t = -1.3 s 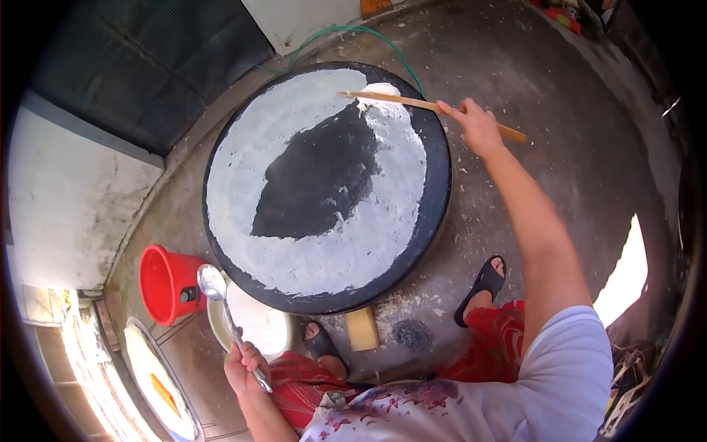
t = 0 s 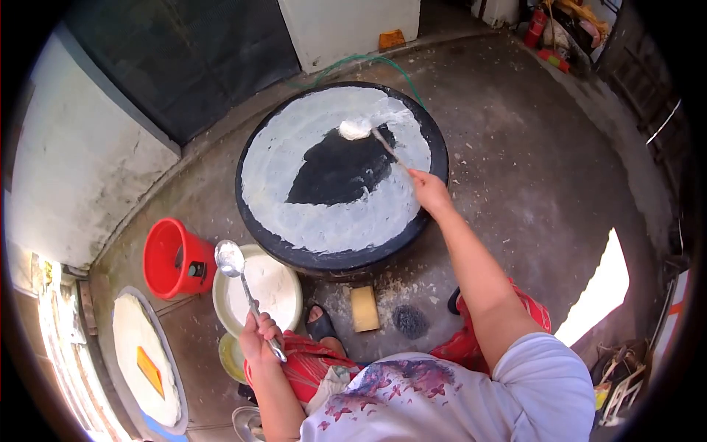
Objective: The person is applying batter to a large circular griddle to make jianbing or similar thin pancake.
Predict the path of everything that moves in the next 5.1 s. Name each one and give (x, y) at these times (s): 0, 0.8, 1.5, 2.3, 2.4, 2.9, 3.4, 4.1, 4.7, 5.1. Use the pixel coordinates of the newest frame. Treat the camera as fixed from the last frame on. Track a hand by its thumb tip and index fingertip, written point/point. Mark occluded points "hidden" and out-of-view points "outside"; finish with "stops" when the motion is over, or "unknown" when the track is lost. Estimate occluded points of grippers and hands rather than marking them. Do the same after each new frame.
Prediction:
wooden batter spreader stick: (404, 167) (360, 176) (357, 193) (363, 209) (343, 232) (370, 215) (411, 182) (444, 182) (383, 222) (381, 237)
metal ladle: (250, 298) (245, 306) (245, 307) (244, 311) (243, 311) (244, 311) (248, 310) (250, 308) (248, 311) (247, 314)
left hand: (248, 313)/(256, 302) (244, 320)/(248, 309) (244, 320)/(249, 311) (244, 323)/(248, 315) (244, 322)/(248, 314) (242, 322)/(250, 314) (244, 321)/(252, 313) (246, 319)/(255, 310) (246, 321)/(251, 315) (244, 322)/(250, 316)
right hand: (418, 177)/(413, 169) (379, 183)/(374, 176) (375, 197)/(367, 191) (376, 238)/(366, 220) (368, 251)/(357, 232) (392, 237)/(383, 219) (425, 214)/(421, 196) (442, 195)/(437, 189) (402, 226)/(397, 217) (394, 239)/(387, 229)

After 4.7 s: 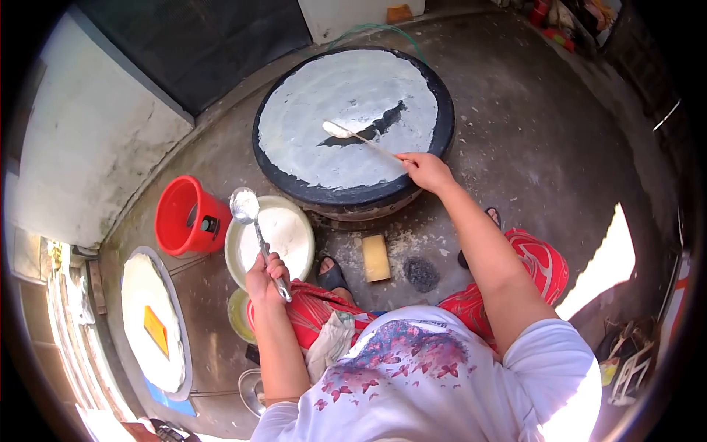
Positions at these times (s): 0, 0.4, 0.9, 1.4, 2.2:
wooden batter spreader stick: (394, 158) (392, 168) (393, 174) (417, 166) (449, 169)
right hand: (411, 160)/(407, 153) (405, 169)/(398, 161) (409, 201)/(400, 180) (433, 192)/(430, 171) (459, 175)/(453, 169)

